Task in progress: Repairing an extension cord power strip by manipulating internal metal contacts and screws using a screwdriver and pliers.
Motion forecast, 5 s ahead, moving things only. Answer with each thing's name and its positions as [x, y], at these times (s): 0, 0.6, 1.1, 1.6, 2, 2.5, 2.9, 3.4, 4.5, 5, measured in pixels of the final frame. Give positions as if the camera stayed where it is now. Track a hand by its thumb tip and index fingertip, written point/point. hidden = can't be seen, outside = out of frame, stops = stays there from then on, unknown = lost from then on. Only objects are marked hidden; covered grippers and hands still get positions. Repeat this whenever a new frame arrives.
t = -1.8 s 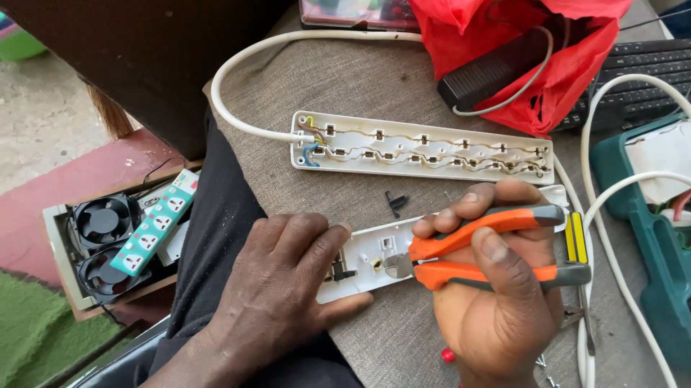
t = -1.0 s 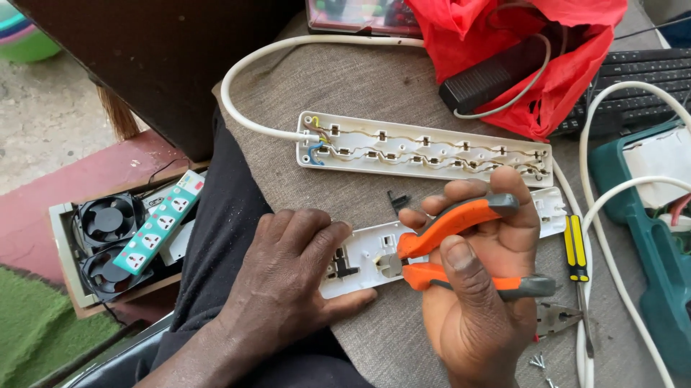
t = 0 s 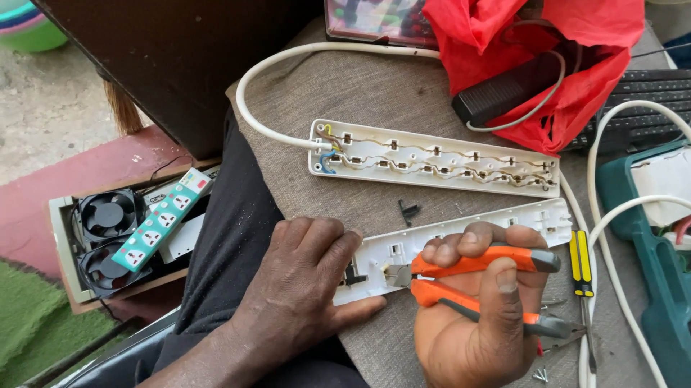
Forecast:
orange-handled cutting pliers: [466, 280] [490, 265] [493, 274] [472, 264] [460, 267] [472, 284] [466, 288] [469, 291] [459, 308] [475, 281]
right hand: [505, 271]/[513, 240] [569, 232]/[539, 221] [497, 267]/[530, 241] [476, 264]/[506, 259] [458, 270]/[485, 265] [456, 286]/[488, 281] [515, 299]/[444, 257] [489, 290]/[439, 255] [545, 344]/[448, 286] [585, 280]/[496, 241]

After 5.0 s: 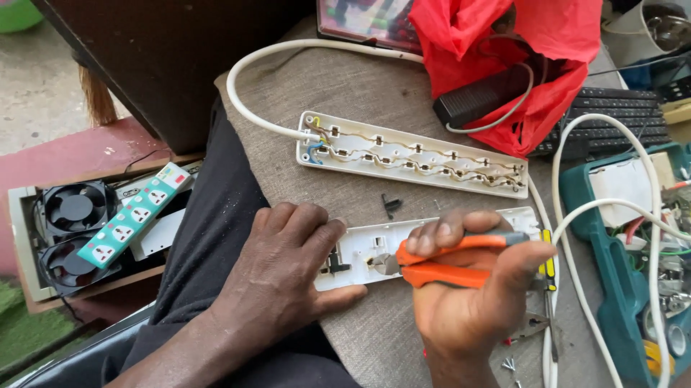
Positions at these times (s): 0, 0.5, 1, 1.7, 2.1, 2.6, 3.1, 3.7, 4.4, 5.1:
orange-handled cutting pliers: [451, 262] [451, 242] [500, 267] [531, 267] [521, 267] [510, 271] [503, 270] [533, 368] [569, 376] [525, 361]
white power strip front cover: [419, 244] [420, 242] [426, 239] [443, 240] [444, 239] [447, 240] [439, 240] [435, 245] [441, 252] [434, 216]
left hand: [365, 294]/[342, 234] [363, 295]/[342, 235] [365, 293]/[350, 216] [372, 274]/[374, 276] [376, 284]/[378, 226] [378, 282]/[382, 221] [369, 287]/[370, 213] [349, 296]/[353, 207] [345, 291]/[355, 207] [329, 261]/[351, 209]
right hand: [547, 257]/[470, 226] [547, 214]/[480, 199] [598, 244]/[527, 220] [625, 242]/[550, 225] [606, 238]/[543, 225] [579, 230]/[521, 215] [574, 236]/[537, 233] [534, 356]/[495, 338] [589, 370]/[514, 348] [539, 351]/[486, 327]

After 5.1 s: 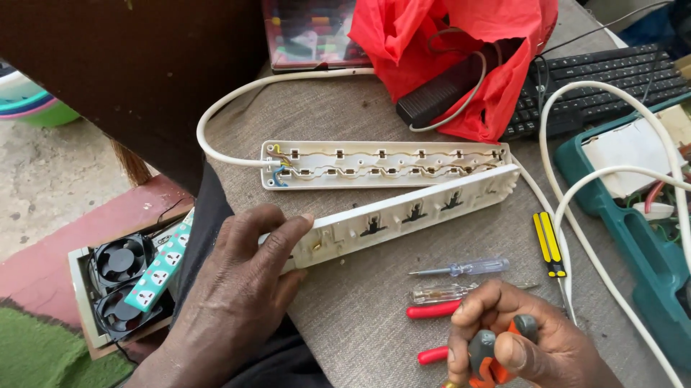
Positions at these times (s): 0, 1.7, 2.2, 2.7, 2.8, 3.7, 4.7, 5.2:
orange-handled cutting pliers: [497, 356] hidden hidden hidden [502, 341] [386, 361] [412, 363] [412, 363]
white power strip front cover: [394, 218] [405, 261] [406, 260] [406, 237] [405, 236] [395, 241] [395, 248] [399, 245]
left hand: [300, 277]/[305, 223] [318, 287]/[325, 287] [319, 282]/[328, 285] [327, 281]/[316, 224] [330, 275]/[323, 231] [313, 303]/[301, 230] [307, 289]/[300, 219] [308, 286]/[301, 218]

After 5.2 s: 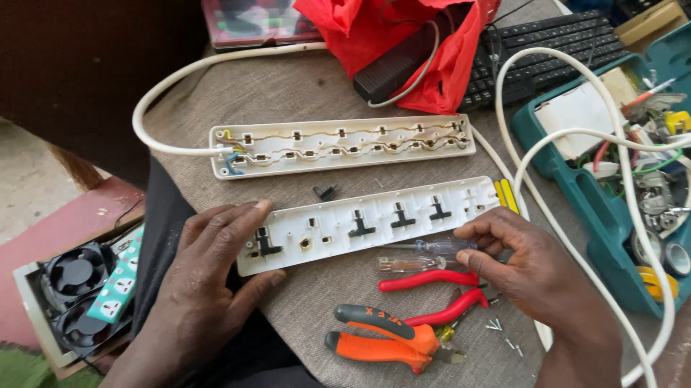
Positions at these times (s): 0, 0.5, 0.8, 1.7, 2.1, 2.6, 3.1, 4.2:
black T-shaped socket shutter: [325, 193] [325, 193] [325, 193] [324, 189] [368, 211] [348, 264] [314, 298] [353, 328]
left hand: [280, 275]/[265, 205] [283, 274]/[264, 201] [282, 276]/[264, 202] [277, 278]/[257, 203] [272, 272]/[261, 220] [340, 284]/[343, 239] [311, 312]/[305, 293] [344, 333]/[339, 328]
right hand: [461, 255]/[458, 244] [464, 257]/[463, 245] [467, 243]/[466, 233] [335, 185]/[326, 182] [381, 218]/[377, 216] [369, 262]/[387, 285] [481, 256]/[476, 261] [408, 193]/[410, 190]

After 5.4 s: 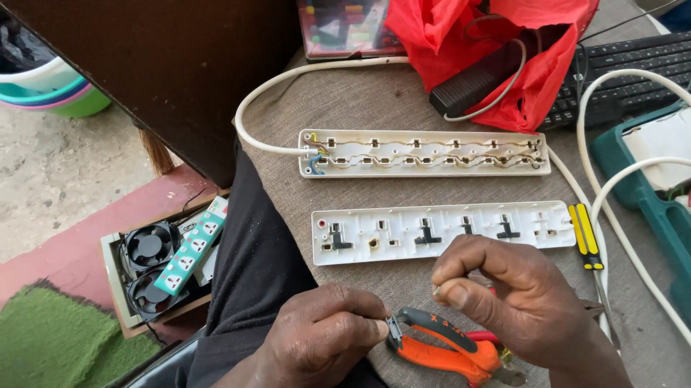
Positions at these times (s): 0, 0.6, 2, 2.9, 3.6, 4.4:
black T-shaped socket shutter: [393, 329] [391, 312] [385, 306] [386, 291] [385, 287] [405, 257]
left hand: [381, 334]/[383, 334] [382, 317]/[378, 317] [379, 315]/[378, 314] [378, 299]/[375, 295] [379, 301]/[375, 297] [379, 299]/[372, 290]
right hand: [449, 291]/[438, 287] [406, 320]/[397, 311] [387, 314]/[388, 301] [386, 313]/[395, 292] [390, 306]/[400, 288] [419, 266]/[419, 250]

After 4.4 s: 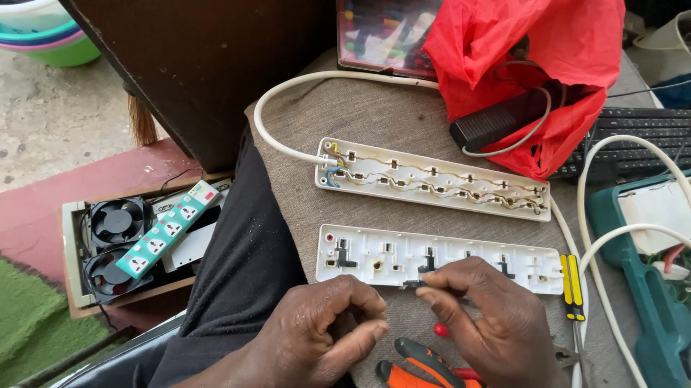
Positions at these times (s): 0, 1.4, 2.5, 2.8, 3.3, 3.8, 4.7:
black T-shaped socket shutter: [412, 285] [388, 261] stops
left hand: [384, 326]/[378, 316] [383, 327]/[381, 327] [368, 281]/[371, 282] [370, 281]/[372, 282] [370, 278]/[371, 284] stops
right hand: [425, 296]/[427, 279] [397, 255]/[397, 251] [394, 255]/[392, 254] [395, 258]/[392, 251] [395, 258]/[394, 252] [397, 257]/[396, 252] [399, 264]/[400, 255]

